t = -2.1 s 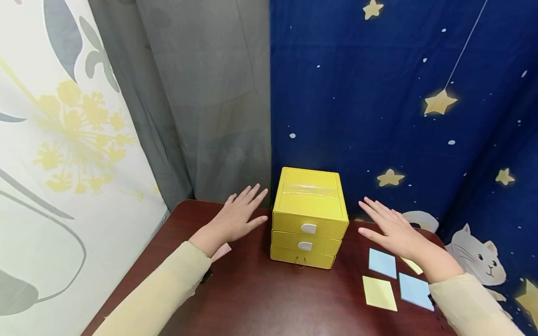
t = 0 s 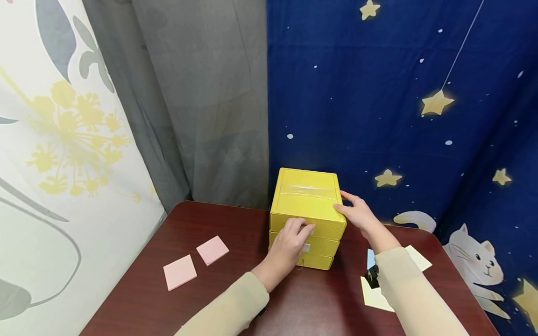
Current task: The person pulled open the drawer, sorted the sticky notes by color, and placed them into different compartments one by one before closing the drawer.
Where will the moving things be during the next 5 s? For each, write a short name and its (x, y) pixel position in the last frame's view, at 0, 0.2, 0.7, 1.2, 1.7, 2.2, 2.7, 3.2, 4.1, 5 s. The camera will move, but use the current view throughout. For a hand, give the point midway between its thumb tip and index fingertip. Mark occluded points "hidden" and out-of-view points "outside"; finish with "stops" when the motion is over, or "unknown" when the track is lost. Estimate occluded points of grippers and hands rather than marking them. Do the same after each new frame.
yellow plastic drawer with white handle: (308, 224) (308, 225) (308, 228) (308, 231) (307, 234) (307, 236) (307, 239) (308, 241) stops
left hand: (306, 231) (306, 231) (304, 236) (305, 240) (307, 244) (304, 247) (305, 251) (305, 255) (306, 260) (307, 263)

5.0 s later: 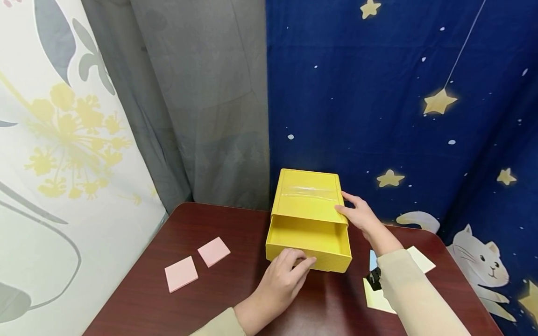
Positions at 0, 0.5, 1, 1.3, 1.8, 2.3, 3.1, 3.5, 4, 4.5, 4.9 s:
pink sticky note pad: (214, 251) (214, 251) (214, 251) (214, 251) (214, 251) (214, 251) (221, 249) (220, 248) (221, 245) (225, 244) (227, 245)
left hand: (308, 264) (303, 262) (251, 227) (229, 220) (220, 229) (216, 236) (210, 248) (209, 250) (211, 247) stops

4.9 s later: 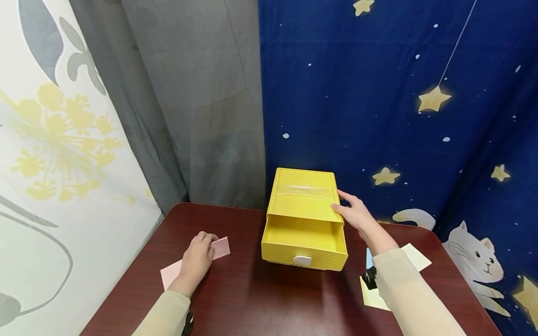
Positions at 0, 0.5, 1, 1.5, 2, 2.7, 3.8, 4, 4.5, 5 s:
pink sticky note pad: (218, 248) (219, 242) (222, 239) (224, 228) (233, 223) (241, 219) (268, 229) (270, 230) (276, 230) (284, 229)
left hand: (209, 245) (211, 244) (211, 243) (215, 236) (222, 227) (228, 228) (255, 240) (258, 240) (264, 238) (272, 236)

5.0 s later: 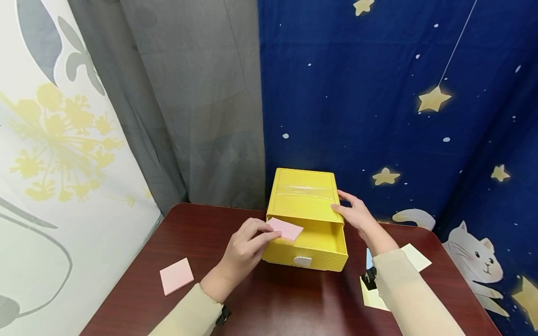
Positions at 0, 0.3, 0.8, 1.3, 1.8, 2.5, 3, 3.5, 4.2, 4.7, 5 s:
left hand: (272, 236) (278, 233) (278, 229) (277, 228) (275, 228) (276, 232) (277, 233) (275, 224) (265, 217) (251, 219) (242, 222)

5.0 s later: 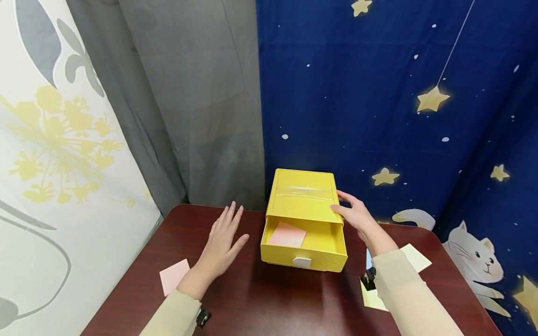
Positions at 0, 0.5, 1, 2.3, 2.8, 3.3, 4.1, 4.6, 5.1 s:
pink sticky note pad: (176, 277) (176, 277) (176, 277) (176, 277) (176, 277) (181, 274) (181, 275) (182, 272) (186, 267)
left hand: (241, 223) (233, 230) (222, 242) (189, 262) (175, 269) (174, 275) (175, 276) (176, 268) (176, 259)

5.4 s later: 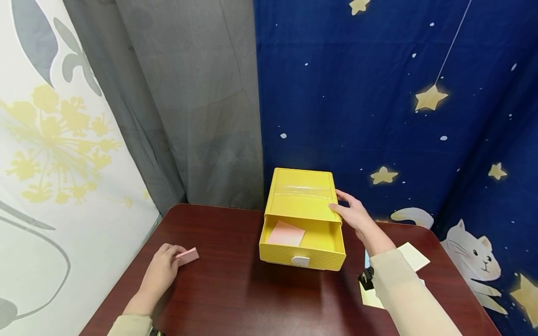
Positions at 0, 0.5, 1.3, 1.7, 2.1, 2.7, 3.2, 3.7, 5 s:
pink sticky note pad: (186, 258) (192, 249) (207, 239) (213, 233) (220, 231) (232, 226) (240, 222) (248, 222) (283, 227)
left hand: (175, 256) (181, 253) (194, 244) (200, 242) (206, 239) (216, 234) (225, 230) (235, 230) (272, 232)

